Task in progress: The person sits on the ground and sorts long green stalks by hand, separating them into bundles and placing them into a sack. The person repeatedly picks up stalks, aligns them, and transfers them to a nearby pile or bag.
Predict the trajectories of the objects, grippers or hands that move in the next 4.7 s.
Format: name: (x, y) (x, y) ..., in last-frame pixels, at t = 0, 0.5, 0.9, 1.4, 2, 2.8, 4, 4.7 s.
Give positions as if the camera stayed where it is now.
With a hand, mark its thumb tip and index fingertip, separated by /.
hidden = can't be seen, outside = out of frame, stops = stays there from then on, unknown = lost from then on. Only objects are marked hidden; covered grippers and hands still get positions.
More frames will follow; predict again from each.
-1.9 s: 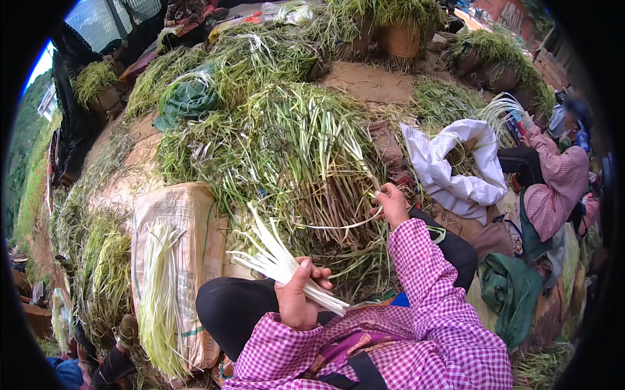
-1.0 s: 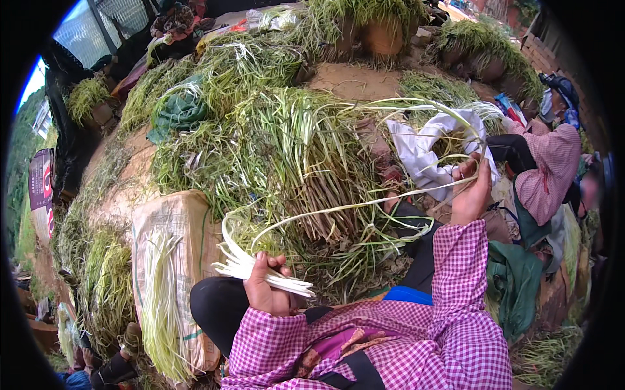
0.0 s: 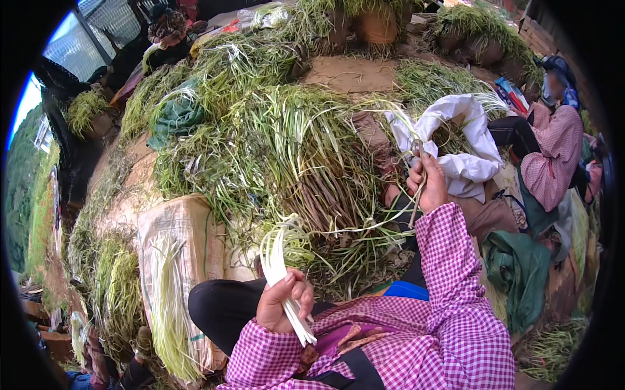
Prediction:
bundle of peeled pale stalks: (276, 265) (260, 231) (284, 200) (267, 197) (244, 231) (249, 250) (263, 257) (262, 258)
single long green stalk: (417, 142) (413, 159) (432, 150) (464, 146) (379, 176) (346, 213) (347, 217) (323, 240)
left hand: (287, 276)/(298, 274) (286, 228)/(282, 223) (306, 223)/(301, 210) (285, 213)/(285, 214) (254, 219)/(261, 220) (264, 239)/(269, 239) (286, 251)/(287, 250) (282, 251)/(282, 250)
right hand: (426, 154)/(416, 152) (425, 163)/(409, 162) (449, 162)/(431, 159) (470, 163)/(460, 155) (373, 204)/(367, 203) (347, 258)/(345, 254) (340, 264)/(337, 261) (331, 288)/(329, 284)

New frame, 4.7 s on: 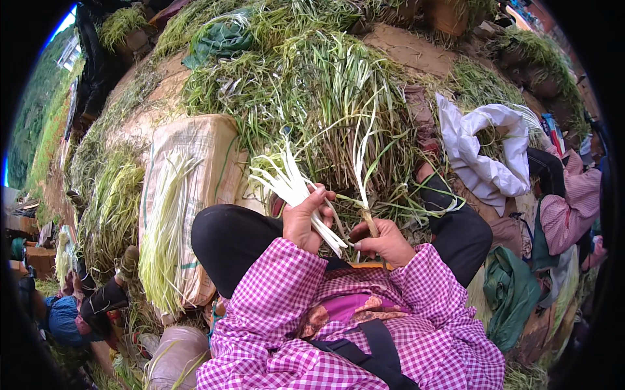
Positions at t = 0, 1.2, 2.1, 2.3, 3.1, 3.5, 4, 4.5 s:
bundle of peeled pale stalks: (294, 190) (311, 183) (299, 188) (289, 191) (260, 192) (260, 192) (232, 185) (275, 192)
single long green stalk: (362, 190) (344, 191) (338, 187) (328, 188) (290, 180) (290, 181) (262, 178) (312, 186)
left hand: (319, 189)/(318, 187) (343, 198)/(337, 192) (346, 201)/(335, 189) (335, 197)/(321, 186) (276, 179)/(271, 172) (285, 184)/(278, 175) (248, 172)/(243, 162) (309, 194)/(305, 185)
right hand: (356, 243)/(354, 238) (360, 246)/(360, 238) (392, 215)/(391, 211) (415, 211)/(414, 210) (415, 202)/(417, 187) (404, 221)/(396, 224) (426, 207)/(428, 194) (368, 266)/(358, 270)

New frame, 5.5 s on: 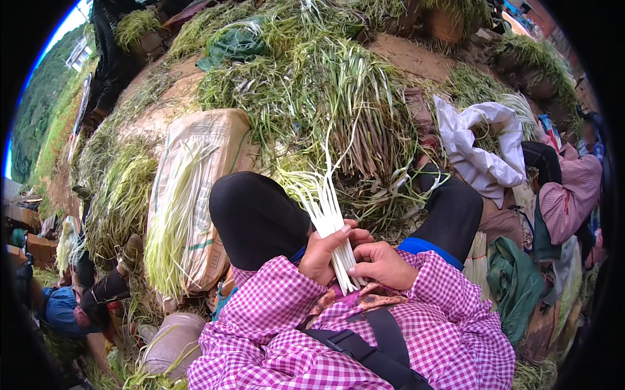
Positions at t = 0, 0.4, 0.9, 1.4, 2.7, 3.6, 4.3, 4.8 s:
bundle of peeled pale stalks: (325, 213) (359, 201) (400, 128) outside (168, 121) (169, 98) (182, 167) (149, 208)
left hand: (347, 227)/(354, 223) (377, 263)/(379, 263) (353, 134)/(344, 83) unknown
right hand: (351, 271)/(346, 267) (369, 228)/(338, 208) (362, 128)/(365, 132) (345, 181)/(341, 178) (319, 224)/(320, 227) (279, 191)/(276, 167) (378, 146)/(377, 151) (358, 165)/(356, 168)

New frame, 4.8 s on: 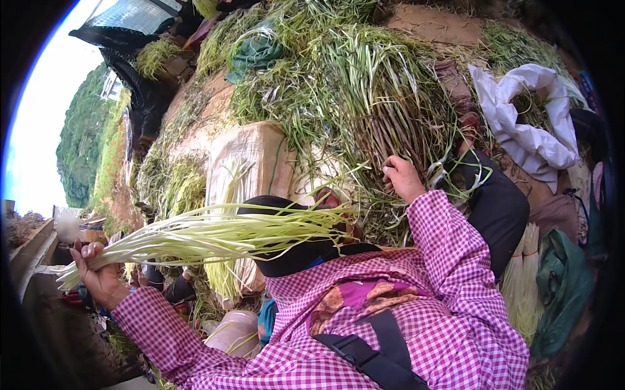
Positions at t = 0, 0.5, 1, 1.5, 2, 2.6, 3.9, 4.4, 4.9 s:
bundle of peeled pale stalks: (190, 237) (182, 240) (193, 242) (206, 240) (199, 245) (188, 246) (196, 241) (195, 241) (204, 241)
left hand: (72, 251)/(78, 241) (70, 257)/(75, 248) (77, 246)/(85, 235) (80, 252)/(86, 241) (81, 257)/(86, 245) (82, 260)/(87, 248) (91, 256)/(97, 244) (90, 256)/(96, 246) (87, 259)/(92, 248)
right hand: (384, 167)/(384, 170) (288, 262)/(284, 248) (311, 212)/(311, 212) (404, 155)/(401, 155) (315, 215)/(312, 206) (302, 209)/(299, 207) (317, 223)/(317, 219) (316, 228)/(315, 221) (347, 190)/(347, 190)

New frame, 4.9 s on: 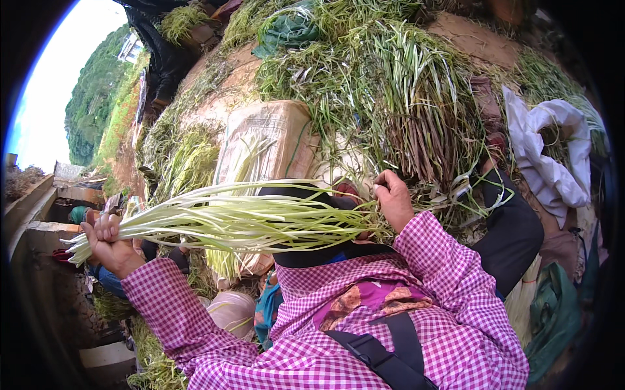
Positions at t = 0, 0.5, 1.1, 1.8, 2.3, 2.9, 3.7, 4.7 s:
bundle of peeled pale stalks: (215, 216) (214, 215) (217, 219) (217, 219) (212, 215) (208, 216) (206, 203) (208, 194)
left hand: (81, 222)/(88, 212) (80, 222)/(88, 214) (87, 235)/(95, 226) (94, 223)/(102, 216) (92, 232)/(100, 223) (99, 233)/(105, 224) (98, 201)/(107, 196) (99, 207)/(105, 202)
right hand: (376, 186)/(376, 186) (340, 189)/(334, 197) (359, 224)/(354, 221) (400, 224)/(396, 205) (355, 231)/(350, 225) (328, 197)/(324, 191) (344, 253)/(331, 243) (350, 203)/(342, 192)

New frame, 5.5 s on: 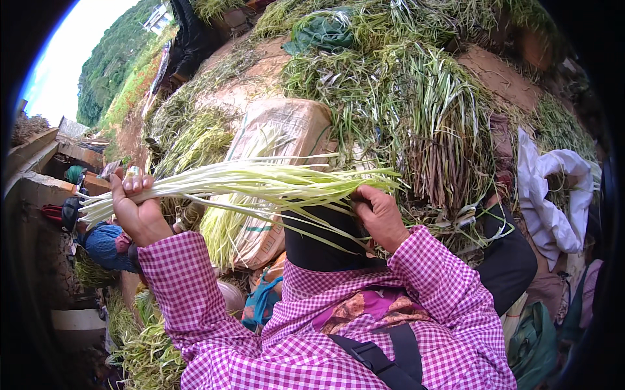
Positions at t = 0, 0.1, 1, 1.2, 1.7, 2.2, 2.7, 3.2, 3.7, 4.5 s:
bundle of peeled pale stalks: (234, 179) (234, 182) (231, 182) (231, 182) (233, 182) (235, 181) (232, 180) (231, 194) (225, 205) (223, 209)
left hand: (110, 175)/(118, 169) (111, 175)/(118, 169) (111, 173)/(120, 167) (113, 172)/(120, 166) (112, 173)/(121, 167) (115, 168)/(122, 164) (109, 164)/(118, 157) (85, 180)/(97, 166) (86, 198)/(96, 180) (89, 202)/(98, 182)
right hand: (354, 207)/(351, 199) (364, 206)/(359, 199) (357, 208)/(356, 197) (355, 205)/(349, 192) (356, 203)/(353, 194) (364, 202)/(362, 194) (354, 254)/(359, 242) (406, 241)/(406, 237) (366, 248)/(360, 224) (363, 227)/(358, 214)

